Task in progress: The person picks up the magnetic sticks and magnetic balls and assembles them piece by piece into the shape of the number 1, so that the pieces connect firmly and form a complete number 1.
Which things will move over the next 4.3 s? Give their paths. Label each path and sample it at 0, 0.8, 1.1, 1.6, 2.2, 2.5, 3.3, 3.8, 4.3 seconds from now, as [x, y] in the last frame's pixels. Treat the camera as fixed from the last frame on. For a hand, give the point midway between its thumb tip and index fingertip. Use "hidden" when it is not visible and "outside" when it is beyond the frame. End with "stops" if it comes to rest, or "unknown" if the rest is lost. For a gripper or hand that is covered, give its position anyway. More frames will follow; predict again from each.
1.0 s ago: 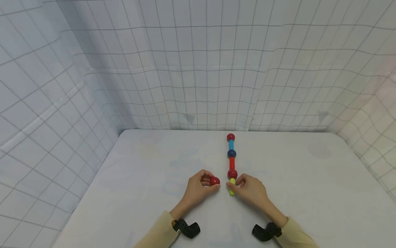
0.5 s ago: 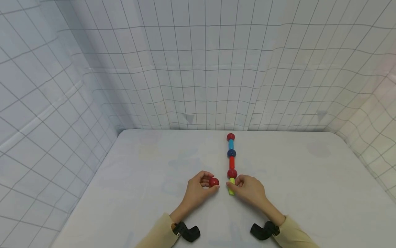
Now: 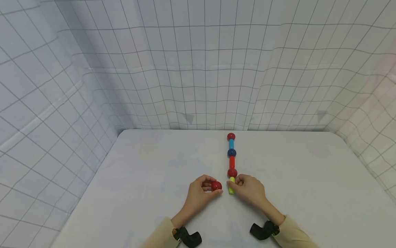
red magnetic ball: [217, 186] [224, 194] [226, 196] [229, 198] [231, 198] stops
left hand: [213, 186] [220, 194] [222, 197] [225, 199] [227, 199] stops

